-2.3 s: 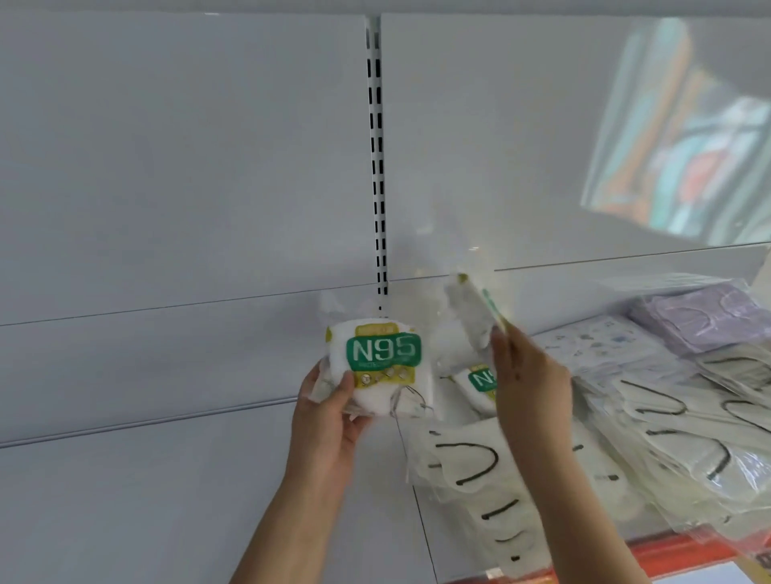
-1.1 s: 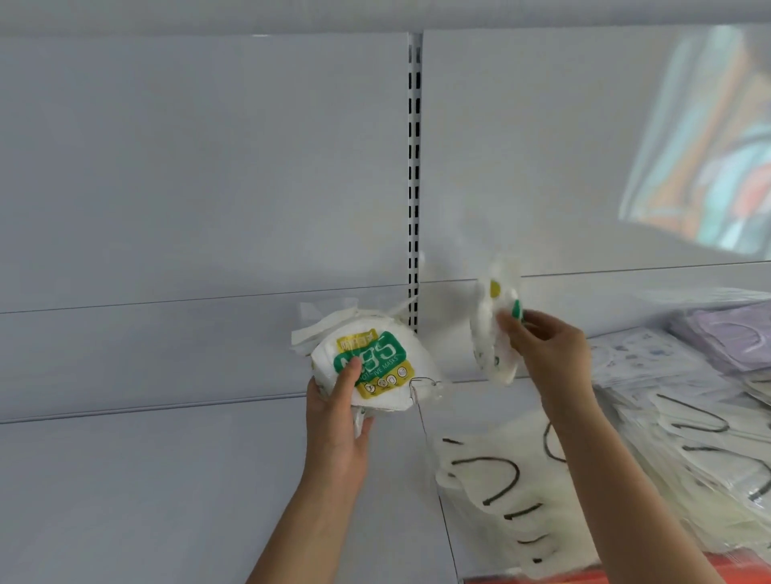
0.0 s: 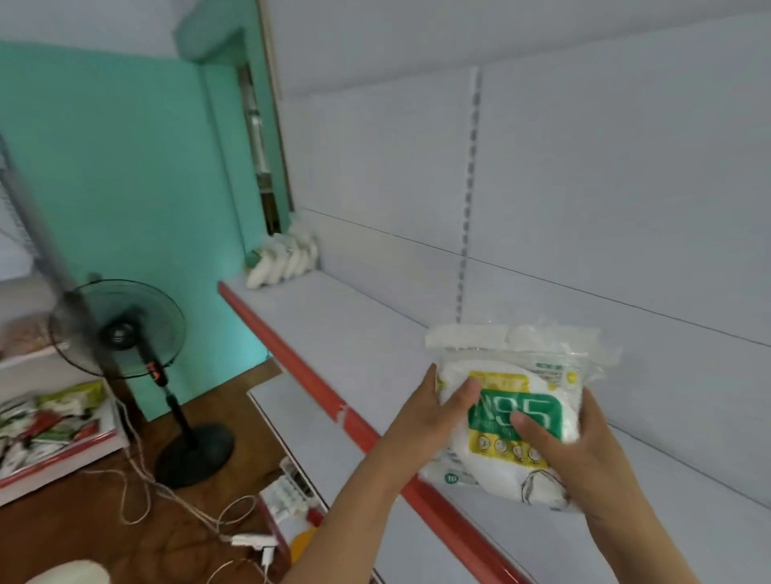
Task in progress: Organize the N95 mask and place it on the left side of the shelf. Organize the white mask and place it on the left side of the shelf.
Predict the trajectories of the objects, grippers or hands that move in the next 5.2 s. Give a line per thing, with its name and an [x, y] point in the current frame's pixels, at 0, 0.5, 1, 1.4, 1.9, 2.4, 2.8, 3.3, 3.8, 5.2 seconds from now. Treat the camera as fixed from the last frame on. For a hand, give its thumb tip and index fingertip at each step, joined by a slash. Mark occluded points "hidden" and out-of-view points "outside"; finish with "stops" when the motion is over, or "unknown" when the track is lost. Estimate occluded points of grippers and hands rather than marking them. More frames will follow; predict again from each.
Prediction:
bunch of N95 mask packs: [511, 421] [318, 323] [319, 264] [320, 274] stops
left hand: [490, 378]/[480, 368] [282, 279]/[294, 281] [257, 247]/[248, 239] [267, 250]/[257, 250] [268, 251]/[264, 242] [350, 309]/[388, 289] [620, 562]/[697, 515] outside unknown
right hand: [508, 426]/[532, 384] [287, 313]/[319, 293] [297, 258]/[326, 253] [301, 265]/[325, 263] [310, 244]/[351, 250] [394, 253]/[456, 257] outside unknown

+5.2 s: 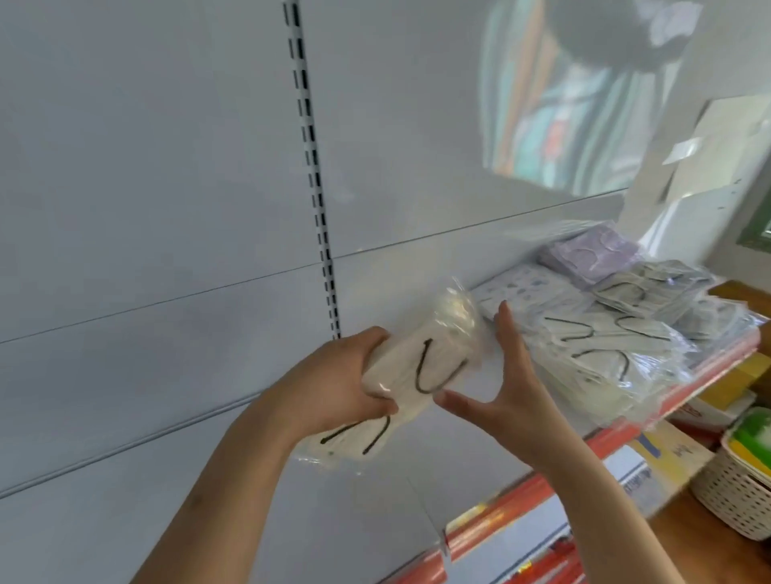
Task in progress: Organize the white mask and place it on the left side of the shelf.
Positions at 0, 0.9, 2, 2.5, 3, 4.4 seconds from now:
stack of white masks with black loops: [404, 373] [373, 407] [354, 462] [348, 450] [177, 469] hidden
left hand: [399, 408]/[402, 348] [325, 447]/[320, 401] [305, 504]/[289, 418] [300, 504]/[298, 449] [119, 525]/[117, 523] outside
right hand: [438, 401]/[500, 303] [419, 421]/[417, 401] [413, 481]/[402, 412] [410, 482]/[399, 427] [246, 443]/[243, 437] outside

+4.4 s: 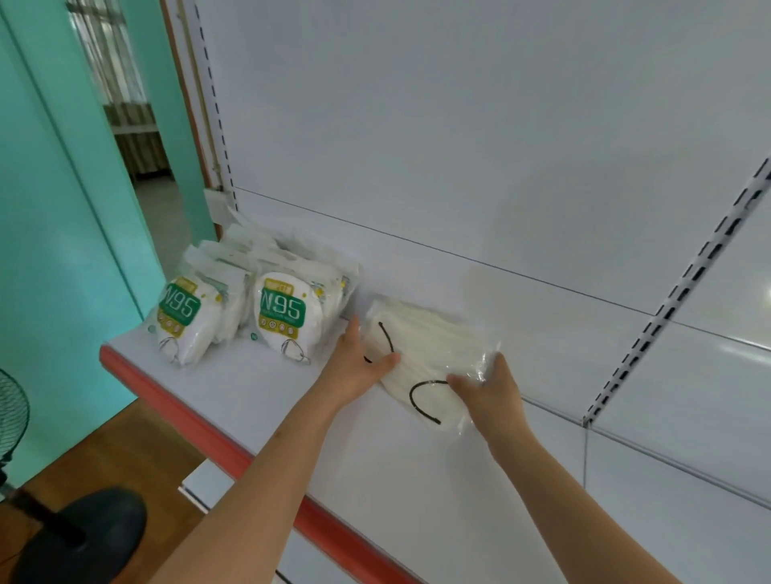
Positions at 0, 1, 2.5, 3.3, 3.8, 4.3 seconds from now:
stack of white masks with black loops: [424, 359] [403, 344] stops
left hand: [402, 352]/[355, 313] outside unknown
right hand: [453, 376]/[474, 361] outside unknown

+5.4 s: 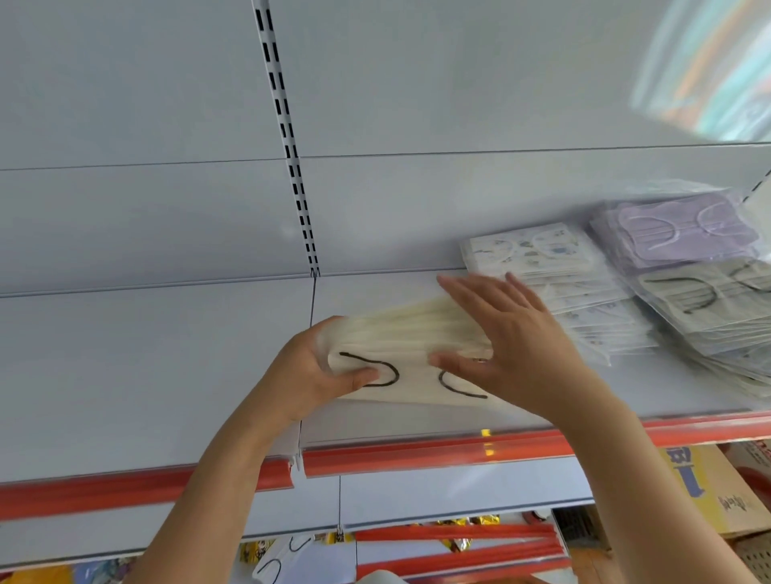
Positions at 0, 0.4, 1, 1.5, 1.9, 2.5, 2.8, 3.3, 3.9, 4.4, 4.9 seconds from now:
stack of white masks with black loops: [410, 355] [415, 345] [406, 369] [415, 369] [285, 343] outside outside outside outside outside outside
left hand: [378, 377]/[370, 332] [371, 376]/[360, 317] [362, 398]/[346, 326] [360, 404]/[349, 343] [246, 400]/[232, 369] outside outside outside outside outside outside
right hand: [433, 352]/[444, 276] [471, 362]/[471, 290] [459, 407]/[459, 339] [455, 396]/[454, 337] [346, 362]/[338, 315] outside outside outside outside outside outside

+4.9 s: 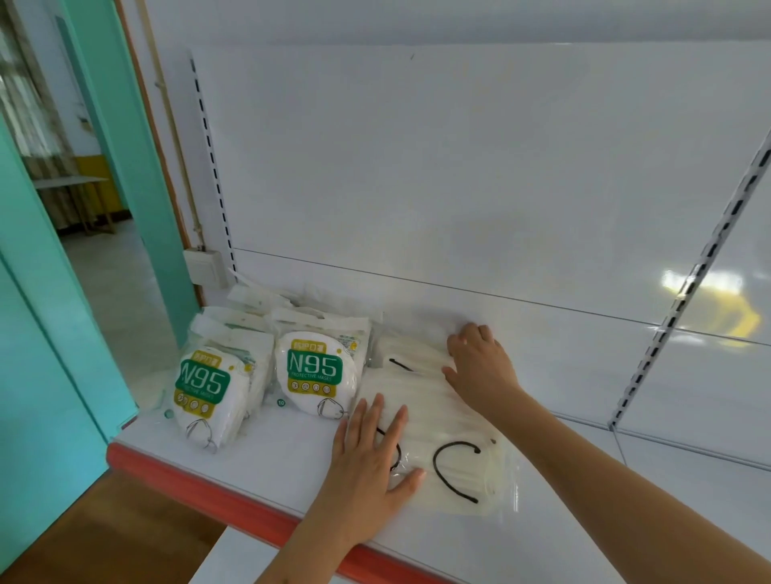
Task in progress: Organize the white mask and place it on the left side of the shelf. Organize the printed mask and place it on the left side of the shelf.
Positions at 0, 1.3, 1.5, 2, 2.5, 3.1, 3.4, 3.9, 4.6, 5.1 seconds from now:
stack of white masks with black loops: [416, 355] [418, 373] [424, 390] stops
stack of white masks with black loops: [436, 440] [423, 478] stops
left hand: [424, 467]/[406, 402] [421, 479]/[407, 407] [405, 469]/[388, 402] [516, 478]/[490, 410] outside outside outside outside outside outside
right hand: [442, 362]/[452, 344] [408, 400]/[410, 378] [411, 424]/[417, 372] [569, 391]/[575, 347] outside unknown

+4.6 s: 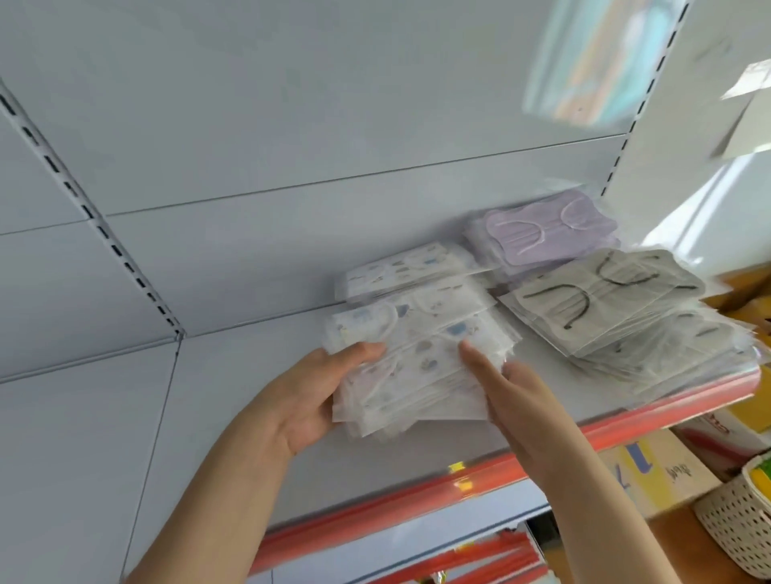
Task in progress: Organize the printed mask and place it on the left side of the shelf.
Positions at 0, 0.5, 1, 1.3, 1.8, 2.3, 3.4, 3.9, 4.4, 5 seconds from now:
stack of printed masks: [416, 359] [350, 421] [346, 386] [340, 384] [248, 372] outside outside outside outside hidden
left hand: [383, 358]/[391, 348] [319, 448]/[300, 369] [309, 432]/[287, 360] [321, 441]/[281, 349] [193, 414]/[180, 370] outside outside outside outside [137, 413]/[174, 373]
right hand: [455, 347]/[452, 359] [377, 423]/[384, 343] [381, 420]/[381, 344] [368, 425]/[367, 339] [276, 388]/[263, 373] outside outside outside outside [283, 278]/[332, 266]

